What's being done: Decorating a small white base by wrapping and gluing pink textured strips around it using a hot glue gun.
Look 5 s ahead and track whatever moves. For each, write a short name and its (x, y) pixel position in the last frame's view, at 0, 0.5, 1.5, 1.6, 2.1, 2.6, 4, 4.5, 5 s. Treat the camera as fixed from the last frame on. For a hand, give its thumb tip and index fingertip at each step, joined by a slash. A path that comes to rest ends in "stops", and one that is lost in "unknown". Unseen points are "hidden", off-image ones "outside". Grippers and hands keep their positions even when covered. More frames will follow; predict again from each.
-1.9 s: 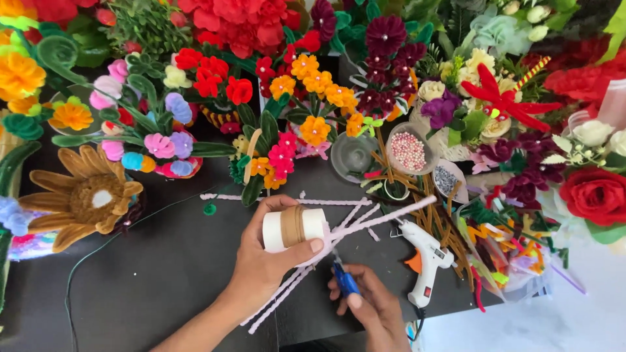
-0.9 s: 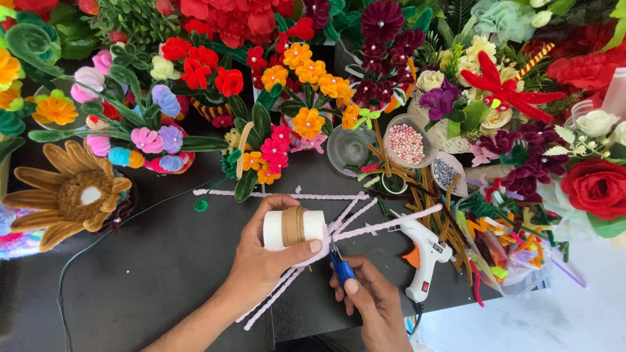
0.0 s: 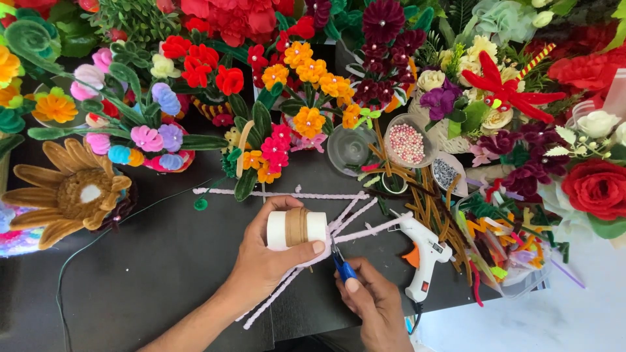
white cup base with brown band and pink covering: (298, 233) (282, 226) (290, 229) (292, 230) (298, 232) (307, 236) (319, 232) (324, 251) (302, 241)
blue-handled wire cutters: (345, 271) (355, 277) (338, 281) stops
left hand: (320, 246)/(301, 213) (305, 241)/(282, 204) (317, 240)/(291, 209) (319, 240)/(294, 211) (325, 246)/(298, 213) (333, 253)/(311, 216) (315, 238)/(312, 210) (328, 257)/(329, 232) (301, 256)/(297, 196)
right hand: (349, 272)/(336, 278) (345, 289)/(356, 257) (328, 249)/(332, 240) (329, 251)/(332, 238) (335, 246)/(329, 240) (339, 245)/(331, 250) (344, 252)/(336, 264) (349, 251)/(337, 226) (361, 243)/(364, 213)

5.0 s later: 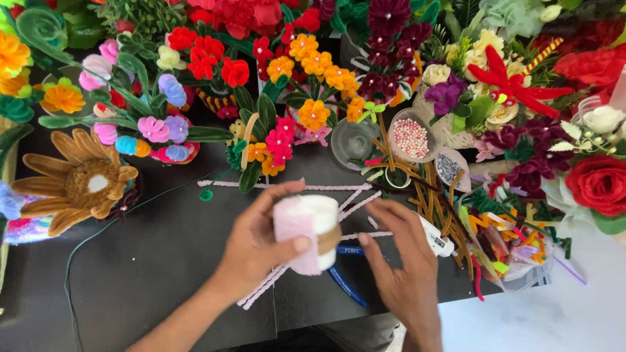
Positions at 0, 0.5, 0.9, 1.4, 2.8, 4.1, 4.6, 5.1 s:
white cup base with brown band and pink covering: (307, 234) (301, 236) (298, 230) (298, 232) (304, 237) (305, 251) (309, 258) (309, 261)
pink twisted pipe-cleaner strip: (367, 235) (398, 233) (373, 231) (374, 224) hidden (326, 301) (326, 307) (325, 307)
left hand: (306, 248)/(302, 190) (289, 233)/(312, 202) (282, 214)/(312, 194) (309, 231)/(303, 197) (324, 238)/(316, 208) (326, 246)/(323, 224) (329, 254)/(328, 227) (331, 262)/(327, 236)
right hand: (365, 236)/(368, 207) (344, 242)/(338, 231) (347, 241)/(340, 234) (384, 238)/(384, 233) (323, 256)/(333, 248) (323, 249)/(318, 233) (325, 253)/(321, 243) (325, 249)/(322, 250)

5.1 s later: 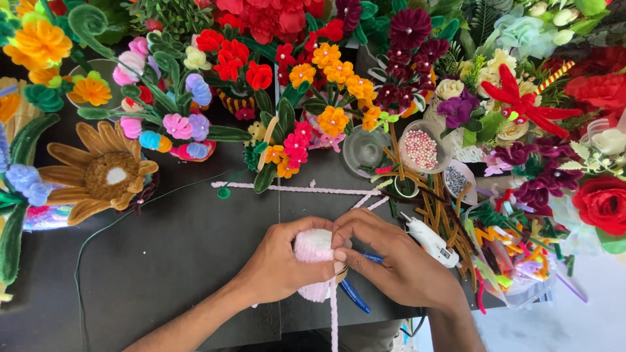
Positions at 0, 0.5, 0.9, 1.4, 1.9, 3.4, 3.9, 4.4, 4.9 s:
white cup base with brown band and pink covering: (318, 263) (318, 260) (318, 251) (309, 232) (305, 228) (301, 225) (303, 226) (302, 225) (307, 231)
blue-handled wire cutters: (352, 279) (352, 279) (352, 279) (352, 279) (352, 279) (352, 279) (352, 274) (386, 293) (357, 272)
pink twisted pipe-cleaner strip: (334, 309) (335, 309) (346, 308) hidden hidden (363, 232) (368, 231) (371, 224) (375, 229)
left hand: (340, 265)/(335, 240) (339, 260)/(335, 234) (338, 248)/(333, 223) (317, 221)/(316, 201) (302, 212)/(307, 199) (320, 236)/(309, 203) (321, 235)/(309, 203) (320, 233)/(308, 200) (326, 242)/(314, 208)
right hand: (338, 251)/(334, 252) (336, 246)/(331, 247) (340, 242)/(341, 227) (332, 265)/(329, 257) (330, 260)/(330, 255) (361, 293)/(386, 265) (342, 294)/(368, 257) (389, 317)/(375, 271) (355, 281)/(340, 270)

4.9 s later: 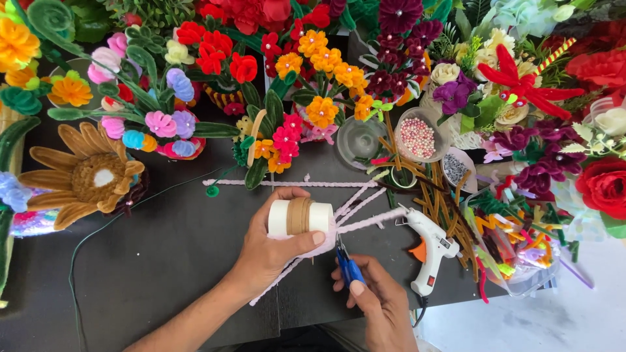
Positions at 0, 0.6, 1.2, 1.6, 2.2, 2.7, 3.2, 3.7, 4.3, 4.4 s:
blue-handled wire cutters: (348, 268) (348, 267) (349, 266) (350, 267) (350, 266) (343, 283) (329, 277) stops
pink twisted pipe-cleaner strip: (370, 222) (372, 227) (371, 227) (368, 225) (366, 227) (357, 216) stops
left hand: (321, 237)/(308, 202) (322, 237)/(310, 203) (322, 238)/(310, 204) (324, 239)/(311, 204) (324, 238)/(310, 204) (315, 229)/(299, 195) (322, 232)/(303, 199) (326, 239)/(306, 202) (333, 246)/(315, 207) (334, 247)/(316, 207)
right hand: (353, 275)/(338, 264) (353, 273)/(338, 265) (355, 273)/(338, 274) (355, 273)/(339, 280) (355, 272)/(338, 281) (337, 300)/(354, 261) (353, 262)/(353, 252) (335, 244)/(339, 237) (342, 248)/(335, 245) (343, 248)/(336, 243)

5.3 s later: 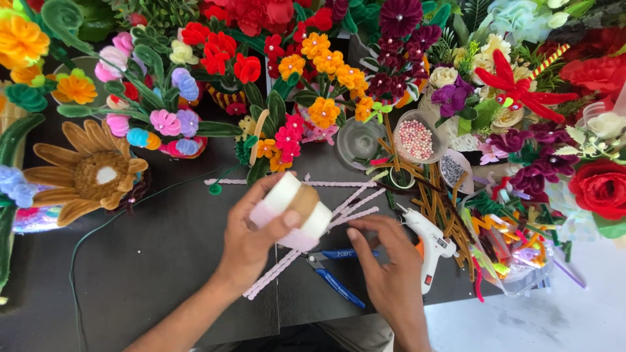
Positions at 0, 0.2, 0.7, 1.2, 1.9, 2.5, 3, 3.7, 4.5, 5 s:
white cup base with brown band and pink covering: (291, 212) (292, 219) (303, 234) (306, 232) (303, 229) (304, 230) (309, 244) (311, 247) stops
pink twisted pipe-cleaner strip: (355, 216) (355, 216) (340, 216) (345, 226) hidden hidden (323, 282) (323, 286) (326, 287) (330, 287)
left hand: (295, 217)/(292, 179) (285, 214)/(297, 188) (310, 238)/(314, 207) (327, 237)/(313, 205) (325, 232)/(311, 200) (327, 234)/(313, 203) (336, 247)/(324, 220) (334, 253)/(324, 225) (333, 255)/(326, 226) (338, 256)/(327, 226)
right hand: (353, 232)/(349, 227) (351, 227)/(352, 215) (349, 221)/(350, 215) (354, 244)/(359, 234) (328, 250)/(328, 243) (323, 255)/(325, 247) (332, 245)/(331, 235) (329, 250)/(327, 233) (330, 240)/(326, 239) (330, 237)/(323, 245)

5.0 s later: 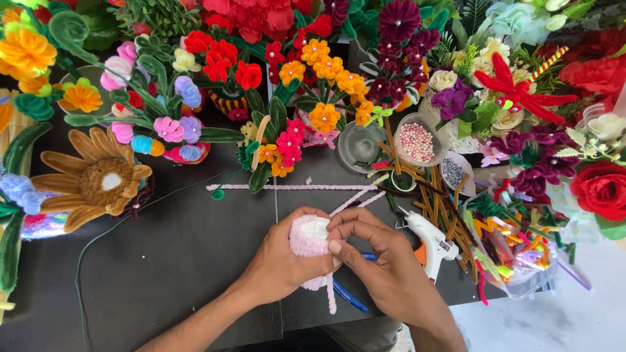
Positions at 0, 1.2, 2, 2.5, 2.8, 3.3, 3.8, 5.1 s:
white cup base with brown band and pink covering: (314, 251) (306, 228) (315, 231) (312, 233) (311, 230) (306, 224) (302, 219) (307, 223)
blue-handled wire cutters: (349, 278) (349, 278) (349, 278) (349, 278) (349, 278) (349, 278) (357, 290) (374, 267)
pink twisted pipe-cleaner strip: (331, 289) hidden hidden hidden hidden (340, 243) (339, 232) (344, 235)
left hand: (340, 259)/(328, 229) (309, 214)/(311, 201) (326, 241)/(319, 213) (326, 247)/(318, 214) (329, 246)/(317, 213) (327, 238)/(314, 214) (323, 230)/(311, 200) (329, 234)/(312, 207)
right hand: (331, 240)/(324, 248) (325, 262)/(328, 255) (343, 250)/(338, 249) (340, 253)/(336, 248) (338, 250)/(333, 248) (324, 299)/(357, 240) (348, 317)/(369, 272) (360, 281)/(340, 276)

